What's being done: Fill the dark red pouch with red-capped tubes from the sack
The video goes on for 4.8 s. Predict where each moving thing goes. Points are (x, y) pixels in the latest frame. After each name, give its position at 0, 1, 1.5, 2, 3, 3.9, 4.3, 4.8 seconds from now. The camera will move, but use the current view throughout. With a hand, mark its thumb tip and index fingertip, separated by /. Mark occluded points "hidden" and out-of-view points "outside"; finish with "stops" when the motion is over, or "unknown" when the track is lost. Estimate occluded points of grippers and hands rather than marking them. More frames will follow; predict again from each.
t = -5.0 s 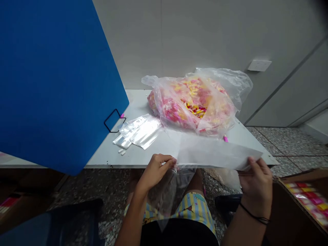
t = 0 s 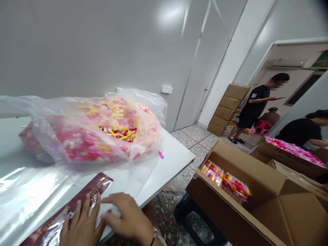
dark red printed card with white back: (69, 213) (73, 223) (73, 223) (73, 223) (73, 223) (74, 235) stops
clear plastic pouch: (69, 215) (75, 225) (75, 225) (75, 225) (75, 225) (73, 239) (70, 238) (69, 238)
handful of red- and yellow-capped tubes: hidden hidden hidden (127, 136) (142, 154) (124, 175) (123, 178) (123, 178)
red-capped white tube: hidden hidden hidden hidden hidden hidden (139, 164) (135, 169)
right hand: (99, 222)/(98, 205) (115, 158)/(111, 157) (110, 142)/(110, 136) (122, 138)/(121, 137) (142, 149)/(143, 147) (122, 169)/(122, 161) (137, 160)/(132, 163) (129, 166)/(128, 167)

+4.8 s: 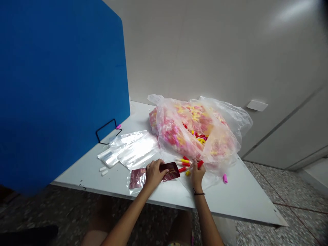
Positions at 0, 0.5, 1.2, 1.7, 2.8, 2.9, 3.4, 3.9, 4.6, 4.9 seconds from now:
red-capped white tube: (198, 166) (184, 167) (183, 168) (181, 168) (175, 168) stops
right hand: (195, 160)/(193, 161) (183, 163)/(185, 160) (181, 164)/(184, 159) (183, 164)/(182, 159) (177, 168)/(175, 165) (178, 168)/(175, 166) (175, 170)/(173, 163) (179, 170)/(173, 169) (173, 166)/(172, 157) (178, 165)/(174, 161)

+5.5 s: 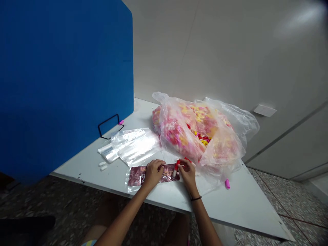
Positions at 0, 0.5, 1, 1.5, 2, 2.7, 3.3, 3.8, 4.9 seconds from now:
dark red printed card with white back: (154, 174) (156, 174) (161, 158) stops
clear plastic pouch: (153, 176) (155, 175) (160, 158) stops
red-capped white tube: (176, 168) (177, 164) (178, 151) (178, 151) (179, 152) (179, 153) (179, 153) (181, 153) (183, 151)
left hand: (162, 166)/(166, 164) (169, 170)/(177, 164) (170, 152)/(178, 150) (172, 151)/(179, 151) (175, 150)/(176, 153) (174, 150)/(179, 149) (174, 150)/(179, 148) (176, 151)/(177, 150) (175, 147)/(177, 149)
right hand: (178, 165)/(179, 161) (177, 164)/(179, 159) (178, 149)/(180, 146) (179, 150)/(181, 146) (180, 150)/(180, 147) (177, 153)/(179, 148) (179, 152)/(178, 148) (181, 151)/(182, 149) (184, 150)/(184, 147)

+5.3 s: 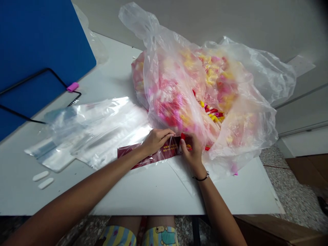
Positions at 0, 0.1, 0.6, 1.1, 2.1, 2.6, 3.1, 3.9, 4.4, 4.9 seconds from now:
red-capped white tube: (182, 140) (182, 140) (178, 142) (177, 141) (175, 143) stops
right hand: (182, 141)/(182, 135) (181, 141)/(182, 134) (177, 143)/(176, 134) (178, 143)/(178, 143) (175, 144)/(177, 143) (181, 142)/(181, 143) (174, 144)/(178, 144) (176, 144)/(176, 147) (176, 144)/(176, 146) (173, 145)/(178, 151)

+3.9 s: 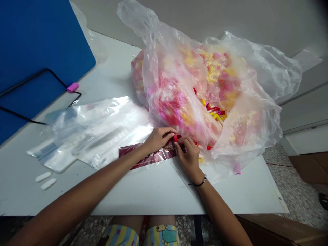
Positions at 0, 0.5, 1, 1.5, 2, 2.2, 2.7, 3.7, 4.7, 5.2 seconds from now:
dark red printed card with white back: (153, 152) (152, 152) (152, 152) (152, 152) (151, 163) (154, 172) (160, 167) (164, 159) (166, 157) (166, 156)
clear plastic pouch: (152, 153) (152, 153) (152, 153) (152, 154) (151, 166) (154, 175) (159, 171) (163, 162) (165, 160) (166, 159)
red-capped white tube: (175, 141) (175, 143) (176, 143) (176, 142) (176, 142) (176, 143) (175, 141) (181, 139) (181, 138) (181, 136)
left hand: (174, 134)/(178, 133) (175, 135)/(178, 134) (175, 134)/(178, 134) (174, 135)/(177, 134) (174, 137)/(175, 133) (175, 137)/(174, 137) (173, 132)/(172, 130) (175, 134)/(171, 140) (174, 135)/(177, 137) (174, 135)/(177, 136)
right hand: (178, 144)/(177, 146) (177, 144)/(178, 145) (174, 145)/(179, 151) (176, 144)/(179, 151) (176, 144)/(178, 149) (176, 146)/(178, 148) (182, 140)/(180, 143) (191, 138)/(191, 151) (194, 139)/(189, 155) (192, 142)/(185, 156)

